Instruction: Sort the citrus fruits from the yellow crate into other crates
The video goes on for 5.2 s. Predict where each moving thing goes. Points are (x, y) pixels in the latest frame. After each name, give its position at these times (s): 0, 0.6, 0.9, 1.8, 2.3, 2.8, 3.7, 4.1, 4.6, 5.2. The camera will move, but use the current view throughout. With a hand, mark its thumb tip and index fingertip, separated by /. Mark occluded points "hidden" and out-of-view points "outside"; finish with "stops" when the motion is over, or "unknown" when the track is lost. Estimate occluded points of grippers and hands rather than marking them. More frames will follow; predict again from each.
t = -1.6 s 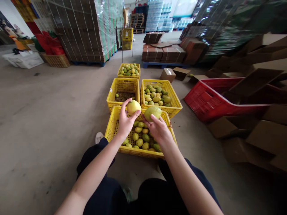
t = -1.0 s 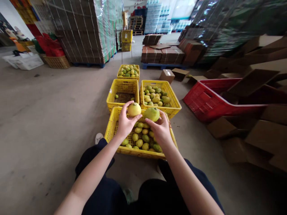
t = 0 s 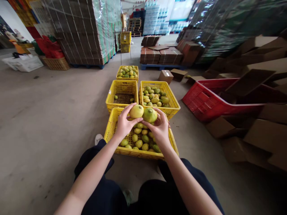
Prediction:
left hand: (143, 118)/(137, 104) (143, 118)/(137, 105) (144, 118)/(138, 105) (142, 116)/(136, 104) (134, 111)/(133, 106) (130, 109)/(131, 107) (132, 109)/(132, 110) (130, 108)/(130, 109) (134, 110)/(133, 109) (135, 111)/(135, 109)
right hand: (143, 121)/(152, 109) (143, 121)/(153, 109) (143, 120)/(153, 109) (143, 120)/(153, 108) (151, 116)/(153, 109) (155, 115)/(157, 110) (152, 116)/(152, 112) (155, 115)/(155, 111) (149, 116)/(148, 112) (150, 117)/(149, 113)

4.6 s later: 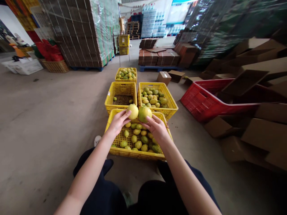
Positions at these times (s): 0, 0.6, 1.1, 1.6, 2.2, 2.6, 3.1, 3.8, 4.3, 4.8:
pale yellow lemon: (132, 112) (131, 112) (133, 113) (134, 114) (127, 117) (129, 118) (135, 137) (132, 100) stops
large green lemon: (145, 115) (144, 116) (147, 116) (148, 116) (150, 122) (148, 122) (160, 122) (166, 123) (140, 149) (160, 118)
left hand: (132, 111)/(131, 110) (132, 112)/(133, 110) (129, 111)/(131, 110) (133, 111)/(135, 111) (124, 110)/(131, 109) (122, 111)/(128, 108) (133, 129)/(138, 130) (131, 110)/(133, 113) (125, 139)/(121, 135) (124, 137)/(123, 133)
right hand: (146, 117)/(145, 113) (147, 118)/(147, 114) (151, 113)/(146, 113) (152, 114)/(148, 111) (155, 115)/(149, 112) (152, 113)/(152, 112) (164, 116)/(164, 113) (171, 118)/(171, 115) (141, 140)/(140, 142) (163, 115)/(162, 115)

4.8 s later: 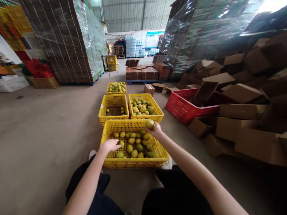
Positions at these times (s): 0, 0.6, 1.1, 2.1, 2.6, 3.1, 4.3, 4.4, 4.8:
large yellow-green lemon: (130, 148) (130, 148) (130, 148) (147, 142) (160, 157) (164, 150) (139, 136) stops
yellow lemon: (125, 159) (125, 159) (125, 159) (125, 159) (125, 159) (121, 154) (121, 133) stops
left hand: (121, 146)/(118, 142) (117, 152)/(121, 148) (128, 156)/(131, 149) (140, 129)/(140, 129) unknown
right hand: (152, 121)/(151, 121) (151, 131)/(150, 128) (161, 137)/(160, 134) (153, 129)/(152, 131) (162, 133)/(161, 134) (163, 130)/(163, 131) (139, 124)/(135, 126) stops

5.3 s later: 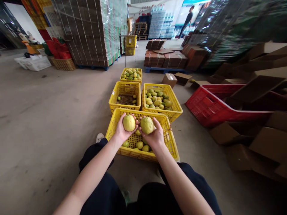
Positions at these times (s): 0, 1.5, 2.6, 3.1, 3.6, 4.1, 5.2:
large yellow-green lemon: (147, 125) hidden (150, 125) (161, 128) (163, 137) (156, 124) (149, 119)
yellow lemon: (129, 123) (131, 117) (124, 119) (138, 124) (137, 131) (137, 120) (131, 119)
left hand: (126, 113)/(132, 114) (136, 123)/(129, 114) (120, 112)/(129, 110) (136, 115)/(140, 113) (139, 116)/(139, 125) (133, 113)/(138, 107) (129, 113)/(132, 106)

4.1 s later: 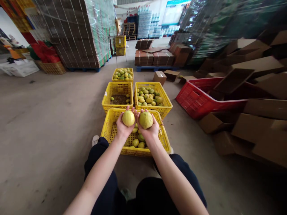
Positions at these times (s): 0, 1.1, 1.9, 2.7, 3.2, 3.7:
large yellow-green lemon: (146, 120) (138, 116) (141, 120) (139, 121) (126, 129) hidden
yellow lemon: (128, 118) (124, 118) (124, 120) (124, 119) (119, 118) (115, 115)
left hand: (124, 112)/(128, 106) (120, 112)/(122, 105) (120, 112)/(123, 109) (118, 111)/(121, 106) (109, 111)/(110, 109) (101, 110)/(101, 109)
right hand: (150, 113)/(148, 110) (139, 115)/(141, 107) (145, 113)/(144, 110) (141, 114)/(139, 112) (127, 120)/(125, 121) (124, 117)/(121, 117)

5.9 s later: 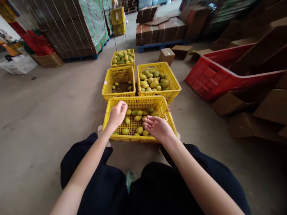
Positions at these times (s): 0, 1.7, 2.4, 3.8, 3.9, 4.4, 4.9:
round green lemon: (126, 131) (179, 136) (186, 148) (147, 122) (147, 122) (149, 118) (148, 118)
bright yellow lemon: (140, 130) (140, 130) (140, 129) (118, 115) stops
right hand: (150, 118)/(149, 116) (183, 116)/(181, 116) (182, 120)/(179, 120) (138, 109)/(133, 116) (138, 109)/(132, 116) (139, 105)/(133, 111) (139, 105)/(134, 111)

